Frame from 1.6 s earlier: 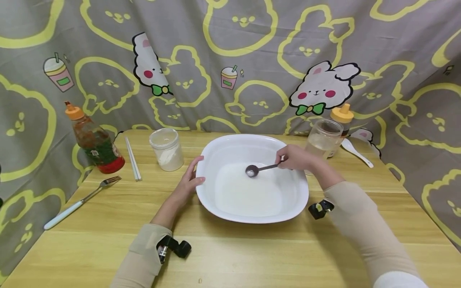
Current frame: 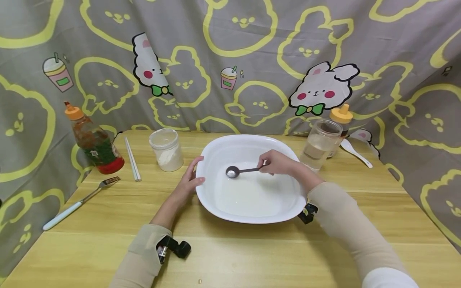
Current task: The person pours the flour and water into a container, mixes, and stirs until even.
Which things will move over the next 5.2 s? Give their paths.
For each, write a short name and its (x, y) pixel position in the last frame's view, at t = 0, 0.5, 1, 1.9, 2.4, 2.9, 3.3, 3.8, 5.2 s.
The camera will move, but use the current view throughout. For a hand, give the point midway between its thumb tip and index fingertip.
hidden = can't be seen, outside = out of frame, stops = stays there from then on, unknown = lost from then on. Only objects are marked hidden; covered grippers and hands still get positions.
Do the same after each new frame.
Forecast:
dark brown long-handled spoon: (247, 170) (255, 202) (283, 182) (242, 194) (283, 192) (265, 169) (243, 181) (275, 196) (266, 201)
right hand: (261, 172) (271, 196) (299, 175) (259, 191) (298, 184) (279, 169) (258, 182) (291, 188) (282, 194)

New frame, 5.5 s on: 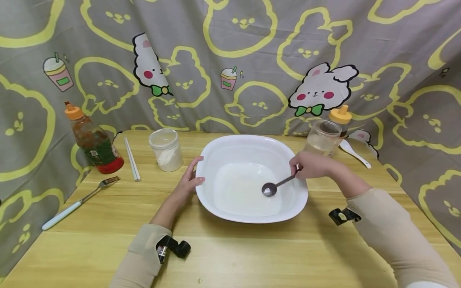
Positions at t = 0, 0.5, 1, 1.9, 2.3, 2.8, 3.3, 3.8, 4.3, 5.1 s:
dark brown long-handled spoon: (282, 182) (250, 169) (262, 198) (257, 166) (257, 173) (275, 160) (304, 146) (340, 159) (339, 180) (332, 190)
right hand: (296, 178) (262, 172) (278, 192) (269, 168) (268, 175) (291, 166) (326, 159) (360, 173) (359, 193) (351, 201)

